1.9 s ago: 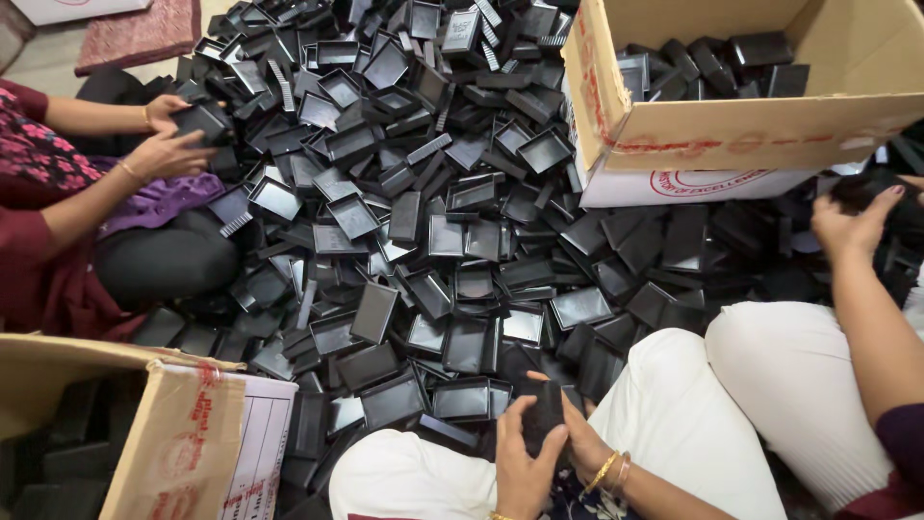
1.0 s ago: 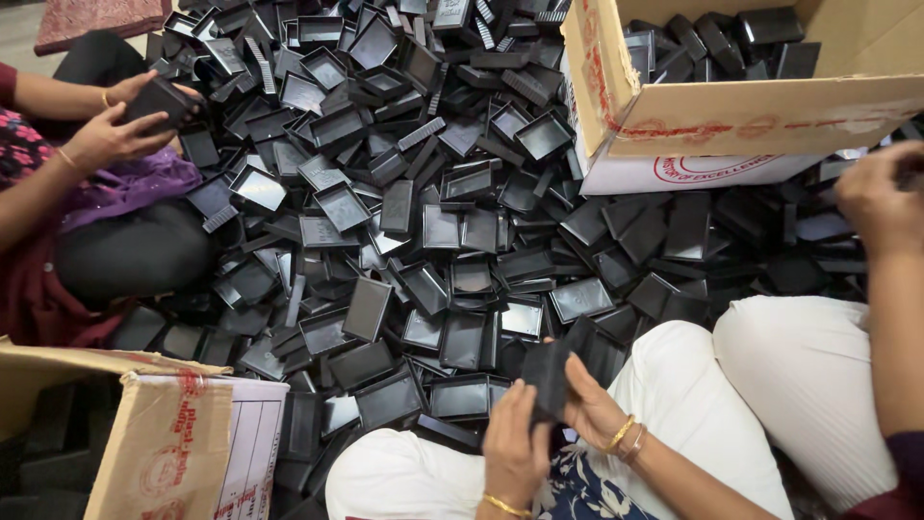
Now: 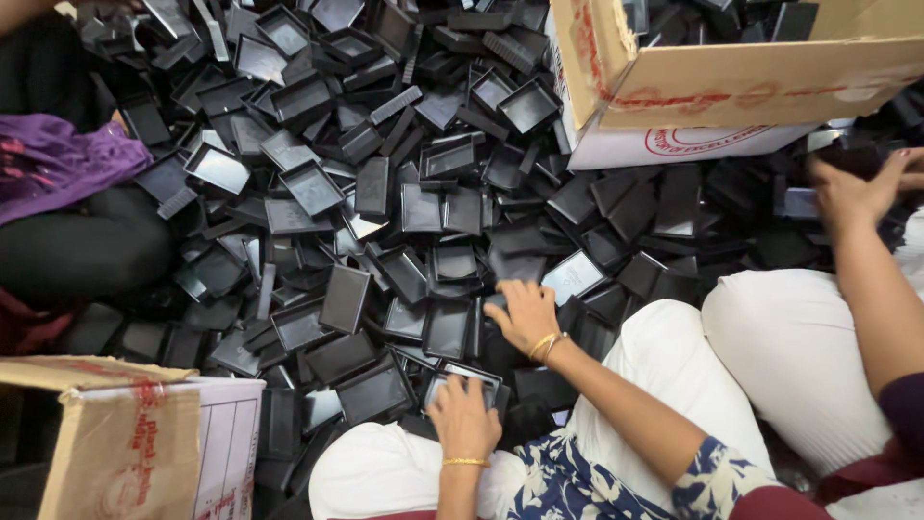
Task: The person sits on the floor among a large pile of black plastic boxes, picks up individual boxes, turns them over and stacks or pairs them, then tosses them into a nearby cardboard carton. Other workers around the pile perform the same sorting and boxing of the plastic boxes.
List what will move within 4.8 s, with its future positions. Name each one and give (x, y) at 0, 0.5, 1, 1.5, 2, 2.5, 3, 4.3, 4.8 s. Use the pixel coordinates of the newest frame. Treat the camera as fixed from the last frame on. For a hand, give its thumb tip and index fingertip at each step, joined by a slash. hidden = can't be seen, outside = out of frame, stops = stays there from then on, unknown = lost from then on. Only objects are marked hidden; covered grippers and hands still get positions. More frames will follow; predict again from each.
black plastic box half: hidden (518, 304) (500, 343) (539, 385) (547, 381) (532, 382) hidden hidden hidden
black plastic box lid: hidden hidden (403, 353) (521, 400) (534, 388) (523, 380) hidden hidden hidden
black plastic box lid: hidden hidden hidden hidden hidden hidden hidden (447, 366) (525, 371)
left hand: (490, 411)/(474, 378) (407, 301)/(392, 288) (389, 358)/(370, 343) (530, 416)/(512, 401) (546, 417)/(529, 371) (542, 406)/(518, 365) (514, 367)/(511, 355) (446, 365)/(435, 344) (539, 386)/(524, 352)
right hand: (493, 312)/(506, 285) (537, 323)/(531, 299) (534, 363)/(521, 346) (559, 393)/(537, 332) (564, 376)/(542, 322) (552, 375)/(534, 347) (568, 346)/(566, 286) (537, 403)/(515, 363) (552, 352)/(534, 329)

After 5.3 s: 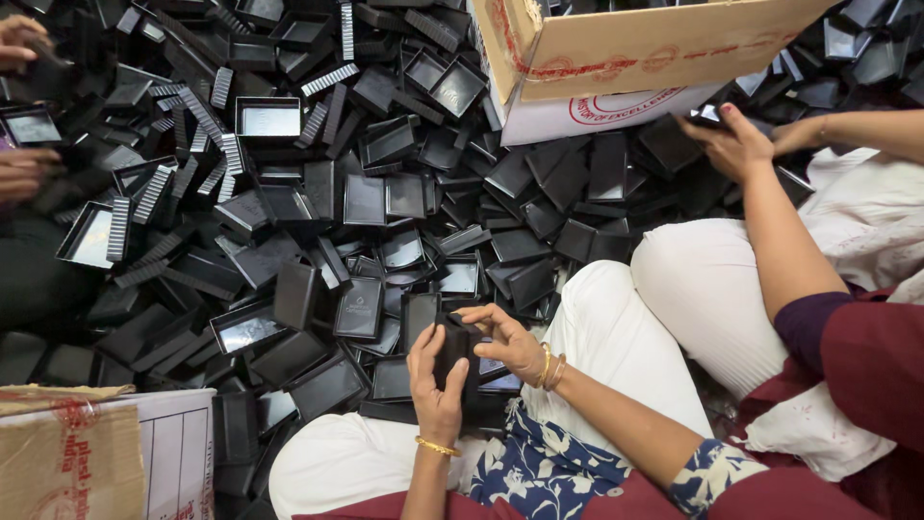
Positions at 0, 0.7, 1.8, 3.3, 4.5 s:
black plastic box lid: (450, 354) (460, 354) (530, 122) hidden hidden
black plastic box half: (462, 347) (468, 349) (536, 122) hidden hidden
black plastic box: hidden hidden hidden (466, 344) (560, 38)
left hand: (462, 364)/(442, 331) (477, 373)/(459, 336) (346, 333)/(336, 309) (470, 381)/(441, 336) (421, 368)/(392, 344)
right hand: (478, 353)/(467, 323) (491, 360)/(481, 327) (534, 184)/(543, 149) (492, 360)/(485, 290) (569, 83)/(585, 67)

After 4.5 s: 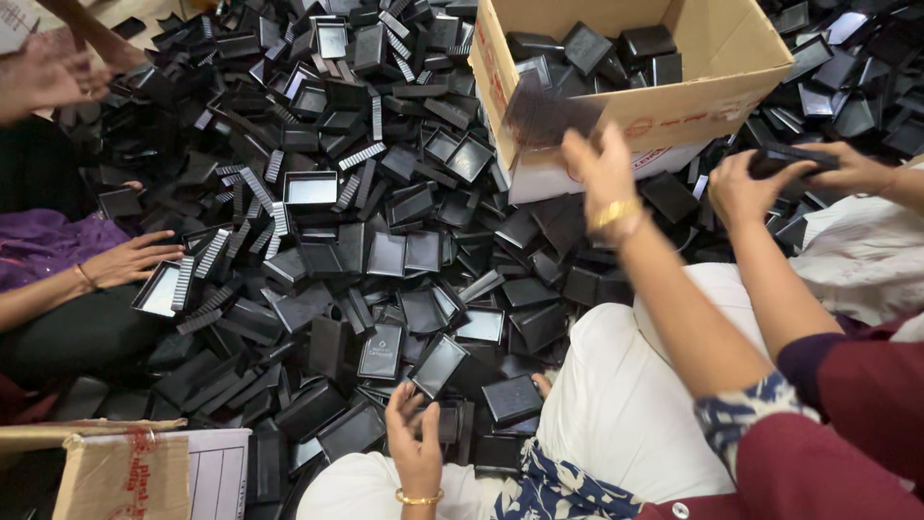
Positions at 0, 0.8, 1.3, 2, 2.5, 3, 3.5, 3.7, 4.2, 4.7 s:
open cardboard carton with red-printed tape: (624, 90) (693, 88) (725, 101) (726, 110) stops
black plastic box half: hidden hidden hidden hidden (535, 294) (551, 341) (552, 345) (554, 349) (550, 344) (511, 418)
black plastic box lid: hidden hidden hidden hidden hidden hidden hidden hidden (382, 263) (486, 410)
left hand: (439, 408)/(411, 384) (435, 406)/(427, 393) (438, 410)/(432, 397) (450, 422)/(433, 391) (395, 385)/(392, 370) (397, 316)/(395, 286) (406, 282)/(412, 265) (407, 283)/(415, 275) (406, 298)/(394, 270) (494, 401)/(480, 369)
right hand: (561, 150)/(575, 137) (729, 131)/(745, 97) (758, 176)/(752, 140) (522, 282)/(525, 252) (539, 321)/(548, 293) (560, 369)/(567, 325) (560, 376)/(567, 329) (561, 377)/(569, 329) (555, 375)/(568, 316) (511, 410)/(487, 375)

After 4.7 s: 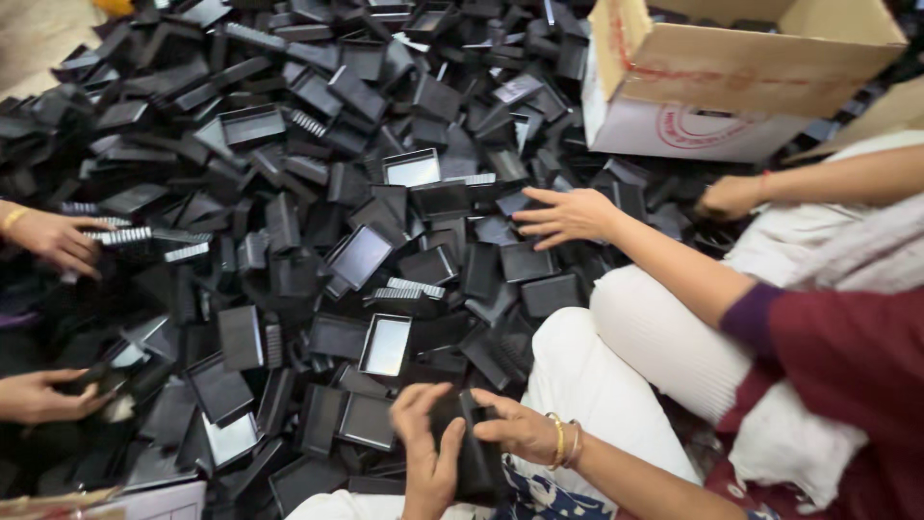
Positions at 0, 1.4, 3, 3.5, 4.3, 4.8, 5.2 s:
open cardboard carton with red-printed tape: (729, 69) (729, 69) (696, 56) (693, 65) (484, 55) (401, 144) (432, 78)
black plastic box half: (479, 441) (458, 443) hidden (435, 424) (429, 420) (415, 407) (403, 409)
black plastic box lid: (453, 436) (451, 447) hidden (435, 424) (429, 420) (415, 407) (403, 409)
right hand: (480, 432)/(454, 396) (480, 478)/(446, 395) (642, 87)/(677, 19) (657, 85)/(681, 62) (449, 114)/(469, 46) (436, 262)/(459, 211) (459, 117)/(476, 64)

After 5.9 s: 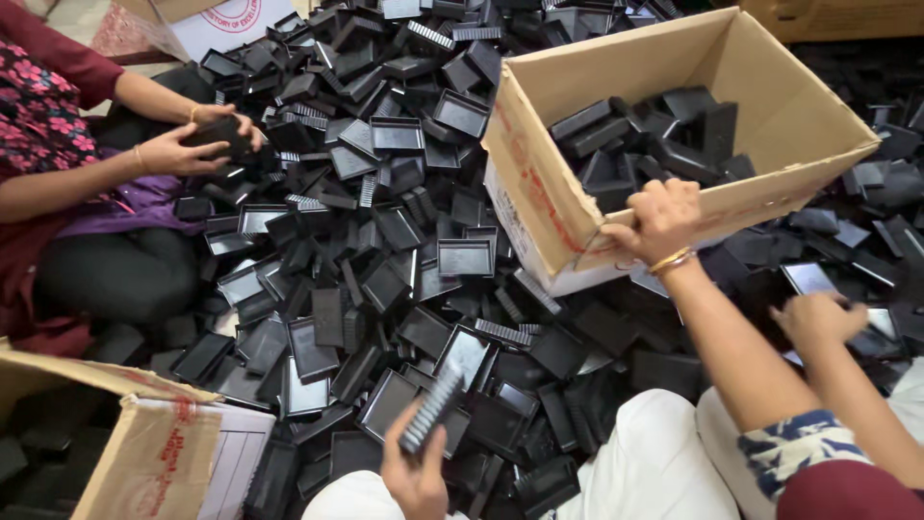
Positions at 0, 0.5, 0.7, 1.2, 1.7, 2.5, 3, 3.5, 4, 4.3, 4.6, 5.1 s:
open cardboard carton with red-printed tape: (657, 156) (673, 184) stops
black plastic box half: hidden hidden hidden (610, 357) (610, 485) (581, 515) (565, 512) hidden hidden hidden hidden hidden
black plastic box lid: hidden hidden hidden hidden (430, 404) outside (554, 519) hidden hidden hidden hidden hidden
black plastic box lid: hidden hidden hidden hidden hidden hidden hidden hidden (452, 438) (523, 518) (526, 505) (529, 421)
black plastic box half: hidden hidden hidden hidden hidden hidden hidden hidden (516, 420) (544, 497) (545, 487) (540, 416)
left hand: (439, 432)/(417, 405) (506, 269)/(483, 233) (490, 431)/(477, 392) (427, 399)/(420, 378) (467, 445)/(466, 426) outside/(541, 500) outside/(552, 497) (452, 437)/(459, 406) (471, 467)/(444, 423) outside/(515, 484) outside/(520, 485) (481, 474)/(468, 437)
right hand: (594, 225)/(633, 210) (557, 337)/(568, 308) (521, 385)/(526, 343) (636, 380)/(633, 343) (648, 474)/(631, 437) outside/(569, 476) outside/(553, 470) (557, 311)/(564, 275) (546, 447)/(519, 400) outside/(528, 447) outside/(536, 442) (564, 418)/(562, 393)

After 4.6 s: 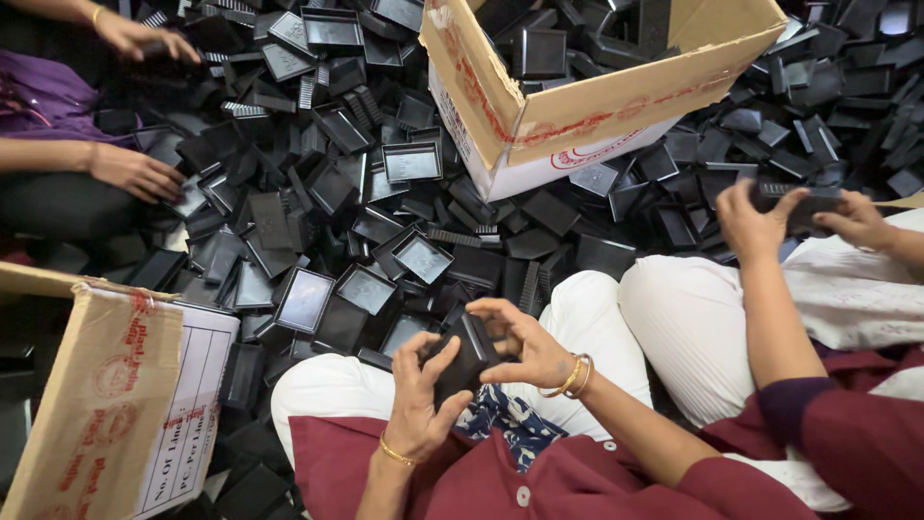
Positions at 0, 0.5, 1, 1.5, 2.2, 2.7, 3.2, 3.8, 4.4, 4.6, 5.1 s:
black plastic box lid: (459, 358) (458, 290) hidden hidden hidden hidden hidden hidden hidden hidden hidden
black plastic box half: (475, 344) (467, 286) hidden hidden hidden hidden hidden hidden hidden hidden hidden
black plastic box lid: hidden hidden hidden (407, 312) (437, 339) (442, 339) (451, 331) hidden hidden hidden hidden
black plastic box half: hidden hidden hidden (484, 325) (452, 334) (453, 336) (457, 335) hidden hidden hidden hidden
black plastic box lid: hidden hidden hidden hidden hidden hidden hidden hidden (345, 338) (252, 405) (350, 382)
black plastic box half: hidden hidden hidden hidden hidden hidden hidden hidden (477, 324) (487, 322) (468, 341)
left hand: (472, 400)/(452, 342) (423, 341)/(410, 310) (423, 353)/(404, 333) (409, 334)/(363, 282) (444, 377)/(416, 332) (458, 388)/(432, 338) (436, 357)/(423, 331) (405, 340)/(396, 324) (339, 345)/(330, 342) (270, 410)/(244, 401) (370, 398)/(342, 365)
right hand: (485, 382)/(469, 313) (489, 288)/(484, 264) (426, 299)/(438, 277) (485, 342)/(488, 291) (470, 370)/(469, 281) (472, 376)/(469, 281) (473, 341)/(469, 278) (451, 266)/(445, 243) (485, 347)/(490, 312) (498, 347)/(495, 310) (473, 377)/(463, 310)

